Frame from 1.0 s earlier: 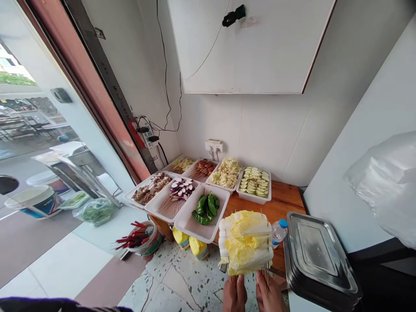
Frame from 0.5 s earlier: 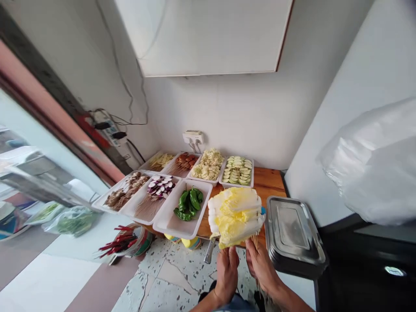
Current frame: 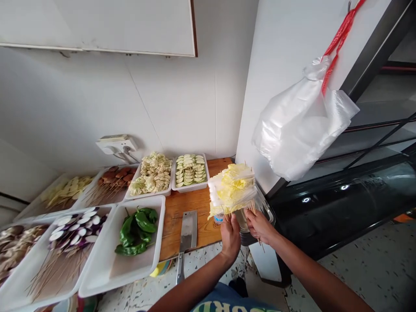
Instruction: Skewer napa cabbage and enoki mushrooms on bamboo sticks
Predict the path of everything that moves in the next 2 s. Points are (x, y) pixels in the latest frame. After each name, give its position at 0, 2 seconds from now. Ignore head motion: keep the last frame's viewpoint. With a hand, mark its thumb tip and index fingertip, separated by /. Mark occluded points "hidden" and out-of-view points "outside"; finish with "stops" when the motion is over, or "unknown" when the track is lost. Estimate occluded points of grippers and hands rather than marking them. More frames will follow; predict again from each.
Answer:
bunch of napa cabbage skewers: (232, 191) (245, 190)
left hand: (234, 213)/(238, 221) (250, 208)/(245, 208)
right hand: (242, 208)/(249, 217) (254, 206)/(257, 211)

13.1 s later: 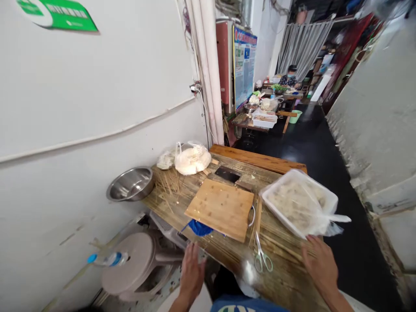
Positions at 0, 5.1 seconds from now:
left hand: (202, 257)/(197, 242) (185, 154)/(176, 146)

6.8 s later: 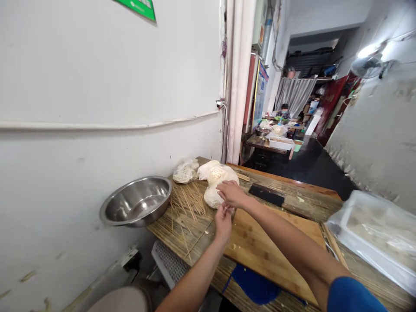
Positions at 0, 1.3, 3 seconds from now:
plastic bag of enoki mushrooms: (218, 182) (220, 182) (230, 185)
left hand: (231, 206)/(230, 201) (226, 176)/(223, 175) (293, 236)/(300, 234)
right hand: (219, 192)/(218, 191) (234, 179)/(233, 181) (302, 254)/(299, 251)

